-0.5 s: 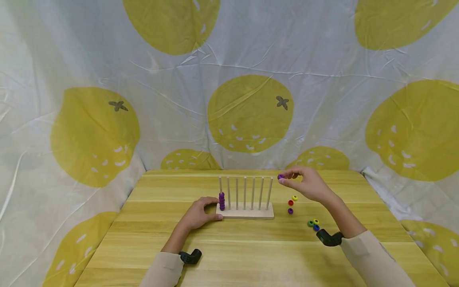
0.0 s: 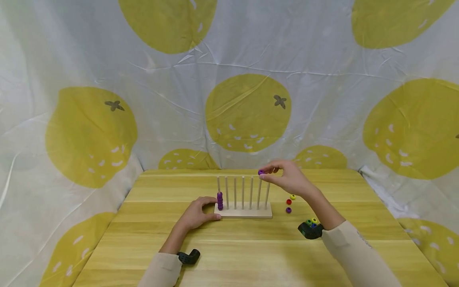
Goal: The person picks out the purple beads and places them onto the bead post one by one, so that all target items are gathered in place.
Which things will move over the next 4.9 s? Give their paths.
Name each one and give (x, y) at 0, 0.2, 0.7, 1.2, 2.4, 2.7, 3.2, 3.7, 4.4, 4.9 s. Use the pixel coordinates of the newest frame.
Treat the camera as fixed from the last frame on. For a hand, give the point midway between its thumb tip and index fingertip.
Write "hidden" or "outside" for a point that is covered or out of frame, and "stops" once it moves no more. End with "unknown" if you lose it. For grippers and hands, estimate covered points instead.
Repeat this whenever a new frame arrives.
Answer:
purple bead: (261, 172) (255, 170) (240, 170) (224, 172) (219, 191) stops
right hand: (255, 176) (248, 174) (234, 174) (217, 176) (212, 179) (213, 178) (220, 177) (238, 176) (262, 177) (279, 186)

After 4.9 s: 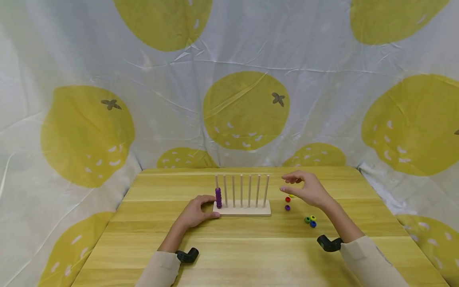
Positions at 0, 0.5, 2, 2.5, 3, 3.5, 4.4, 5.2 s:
purple bead: (288, 207) (288, 207) (287, 208) (287, 208) (289, 200) (286, 187) (267, 167) (239, 167)
right hand: (277, 185) (283, 198) (282, 209) (282, 209) (283, 203) (280, 190) (261, 170) (232, 170)

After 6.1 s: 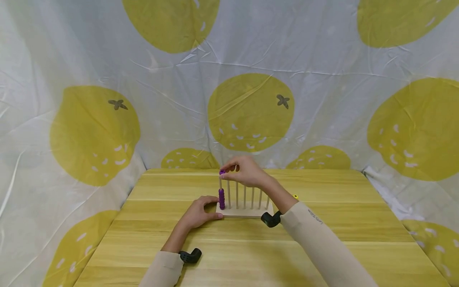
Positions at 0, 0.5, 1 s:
purple bead: (222, 172) (220, 175) (221, 187)

